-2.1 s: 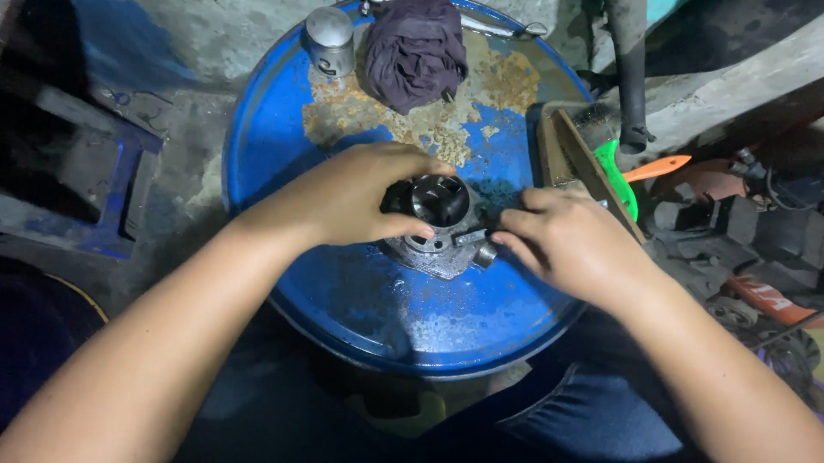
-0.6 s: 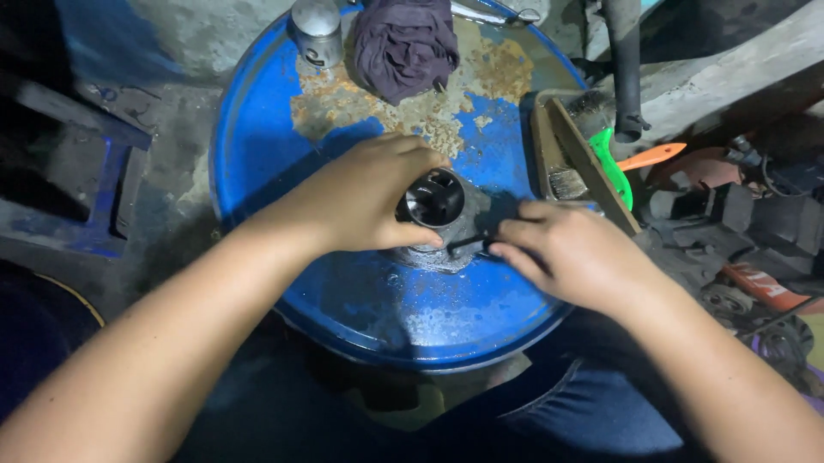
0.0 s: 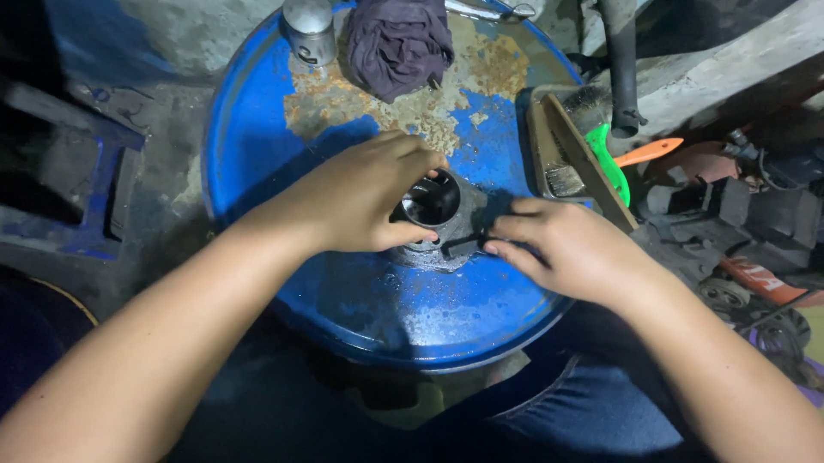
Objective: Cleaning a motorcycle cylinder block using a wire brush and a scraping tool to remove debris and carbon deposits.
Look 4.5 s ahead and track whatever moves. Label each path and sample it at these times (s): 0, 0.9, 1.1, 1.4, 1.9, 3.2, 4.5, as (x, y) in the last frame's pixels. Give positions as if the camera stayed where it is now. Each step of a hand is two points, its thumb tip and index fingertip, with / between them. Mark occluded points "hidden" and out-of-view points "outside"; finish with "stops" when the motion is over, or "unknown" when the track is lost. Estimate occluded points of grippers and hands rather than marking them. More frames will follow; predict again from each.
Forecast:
gray metal cylinder block: (431, 219) (434, 190) (441, 190) (437, 188) (437, 188) (432, 186) (432, 184)
small black wire brush: (478, 242) (477, 224) (487, 217) (481, 222) (498, 201) (432, 221) (423, 220)
left hand: (431, 236)/(440, 175) (449, 212)/(439, 140) (454, 212)/(442, 139) (451, 215)/(439, 136) (445, 205)/(440, 140) stops
right hand: (493, 249)/(487, 238) (492, 232)/(491, 223) (498, 224)/(501, 211) (491, 235)/(491, 222) (508, 210)/(519, 203) (486, 258)/(453, 224) (466, 245)/(446, 217)

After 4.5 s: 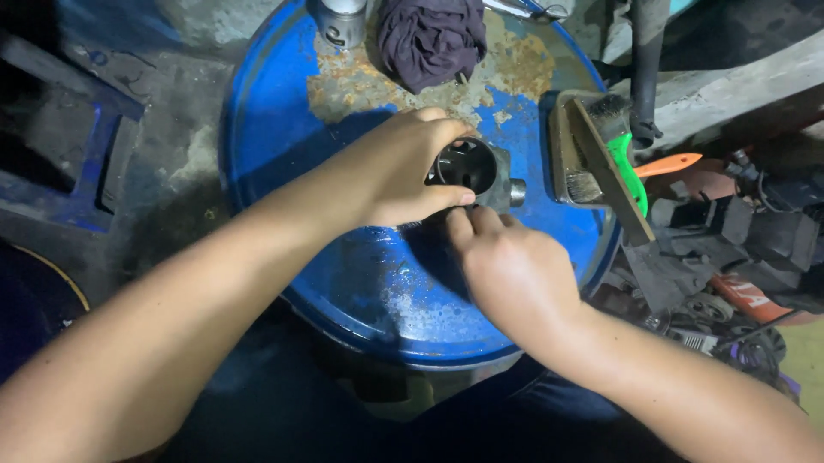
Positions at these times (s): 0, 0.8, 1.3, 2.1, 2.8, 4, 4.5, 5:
small black wire brush: (445, 215) (497, 232) (519, 235) (513, 244) (498, 228) (464, 227) (462, 227) (479, 228)
left hand: (470, 196)/(468, 130) (471, 199)/(469, 127) (450, 208)/(472, 121) (434, 218)/(498, 141) (460, 201)/(487, 125) (458, 195)/(479, 133) (456, 193)/(472, 125) (457, 193)/(474, 124)
right hand: (487, 243)/(469, 213) (522, 255)/(528, 245) (528, 260)/(548, 245) (519, 264)/(543, 254) (517, 256)/(512, 234) (497, 258)/(487, 235) (476, 246)/(478, 229) (495, 239)/(512, 239)

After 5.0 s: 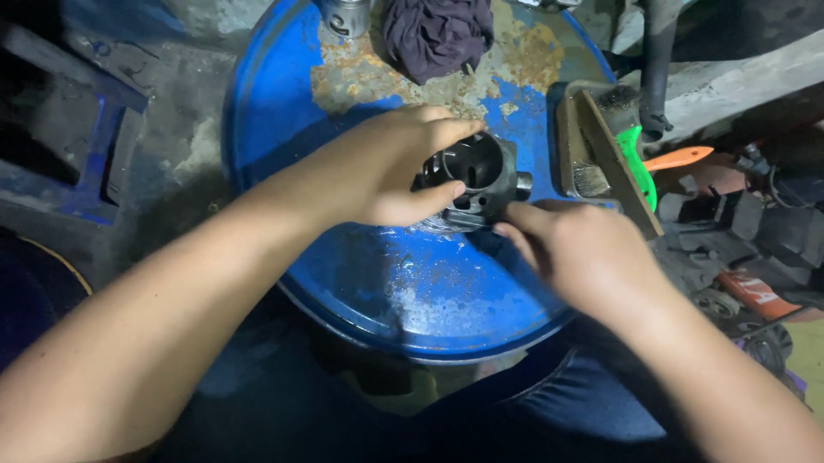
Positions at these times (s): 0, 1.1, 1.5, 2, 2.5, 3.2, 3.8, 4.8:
small black wire brush: (484, 223) (476, 221) (483, 222) (475, 221) (478, 221) (515, 209) (495, 224) (484, 231)
left hand: (462, 187)/(480, 116) (468, 186)/(481, 121) (487, 181)/(486, 131) (471, 188)/(490, 125) (471, 195)/(484, 122) (473, 197)/(482, 125) (476, 198)/(484, 126) (485, 212)/(492, 129)
right hand: (500, 233)/(518, 234) (491, 235)/(505, 233) (497, 234)/(512, 233) (487, 235)/(506, 235) (491, 234)/(507, 234) (531, 221)/(536, 213) (506, 237)/(521, 238) (497, 247)/(508, 244)

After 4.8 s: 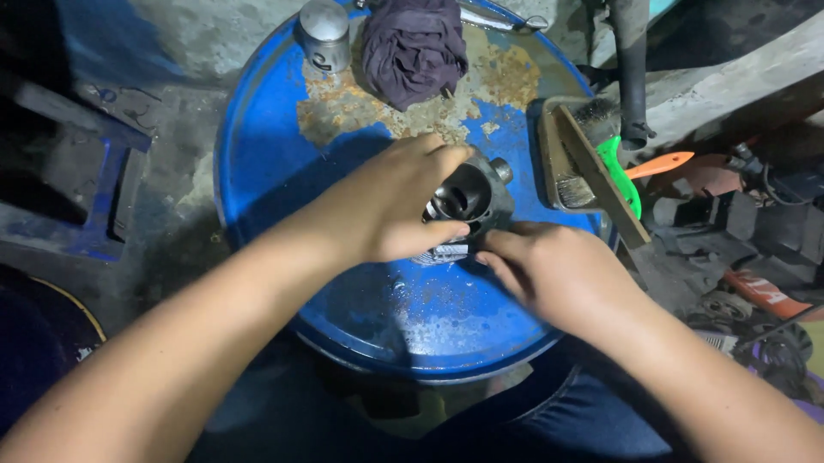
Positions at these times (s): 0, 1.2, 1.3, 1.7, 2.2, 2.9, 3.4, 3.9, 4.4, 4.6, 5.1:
gray metal cylinder block: (457, 206) (463, 208) (463, 208) (463, 211) (463, 210) (470, 197) (474, 198) (469, 197) stops
small black wire brush: (469, 248) (490, 251) (478, 252) (477, 255) (474, 252) (504, 242) (473, 244) (457, 242) (447, 233) (481, 257) (496, 258)
left hand: (467, 230)/(469, 150) (484, 230)/(462, 181) (482, 229)/(467, 178) (464, 238)/(486, 163) (465, 233)/(480, 164) (483, 224)/(472, 157) (471, 180)/(483, 145) (457, 167)/(460, 133) (450, 167)/(455, 138) (446, 165)/(451, 136) (441, 168)/(448, 138)
right hand: (482, 263)/(493, 259) (501, 262)/(506, 253) (490, 267)/(493, 261) (491, 269)/(492, 259) (492, 262)/(485, 252) (528, 249)/(519, 242) (492, 253)/(483, 248) (493, 263)/(477, 241) (475, 258)/(471, 246) (510, 273)/(511, 270) (528, 274)/(518, 260)

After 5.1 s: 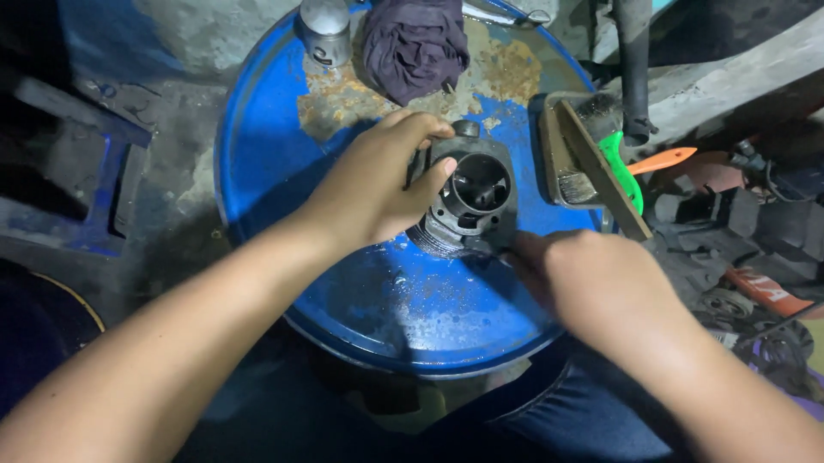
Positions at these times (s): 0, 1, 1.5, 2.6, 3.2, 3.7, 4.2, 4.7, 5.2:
small black wire brush: (497, 252) (509, 229) (532, 214) (562, 150) (523, 214) (520, 214) (515, 219) stops
left hand: (443, 161)/(450, 131) (442, 170)/(461, 141) (445, 161)/(458, 133) (439, 161)/(448, 131) (473, 210)/(459, 217) (444, 209)/(468, 209) (443, 213)/(470, 207) (442, 214)/(477, 204) (437, 212)/(469, 208)
right hand: (529, 269)/(520, 255) (518, 240)/(528, 228) (544, 235)/(556, 220) (583, 159)/(600, 164) (546, 225)/(548, 209) (538, 226)/(541, 212) (527, 229)/(538, 216) (521, 235)/(532, 221) (522, 230)/(540, 220)

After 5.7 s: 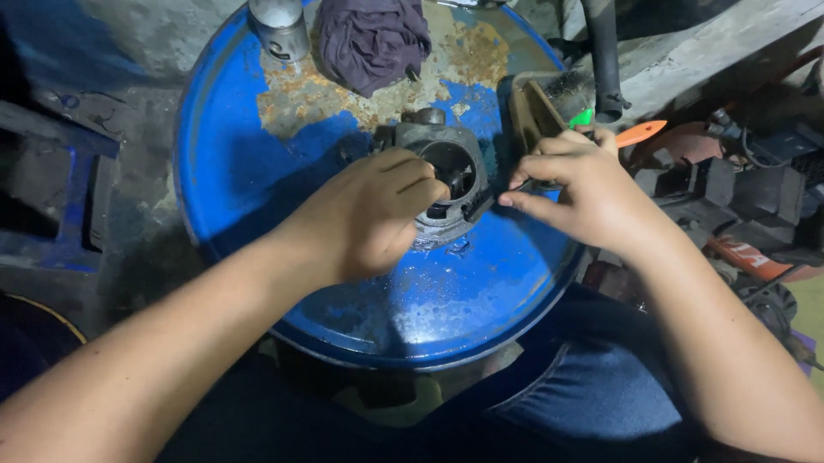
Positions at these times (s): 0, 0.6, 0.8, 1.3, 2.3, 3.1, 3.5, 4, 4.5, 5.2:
small black wire brush: (494, 197) (498, 179) (496, 184) (500, 175) (501, 172) (496, 180) (502, 174) (496, 190) (475, 219) (477, 211)
right hand: (505, 209)/(516, 197) (509, 191)/(521, 178) (508, 196)/(521, 179) (510, 189)/(526, 175) (511, 186)/(531, 171) (507, 193)/(514, 179) (512, 186)/(521, 173) (503, 206)/(510, 193) (488, 234)/(491, 218) (488, 222)/(496, 207)

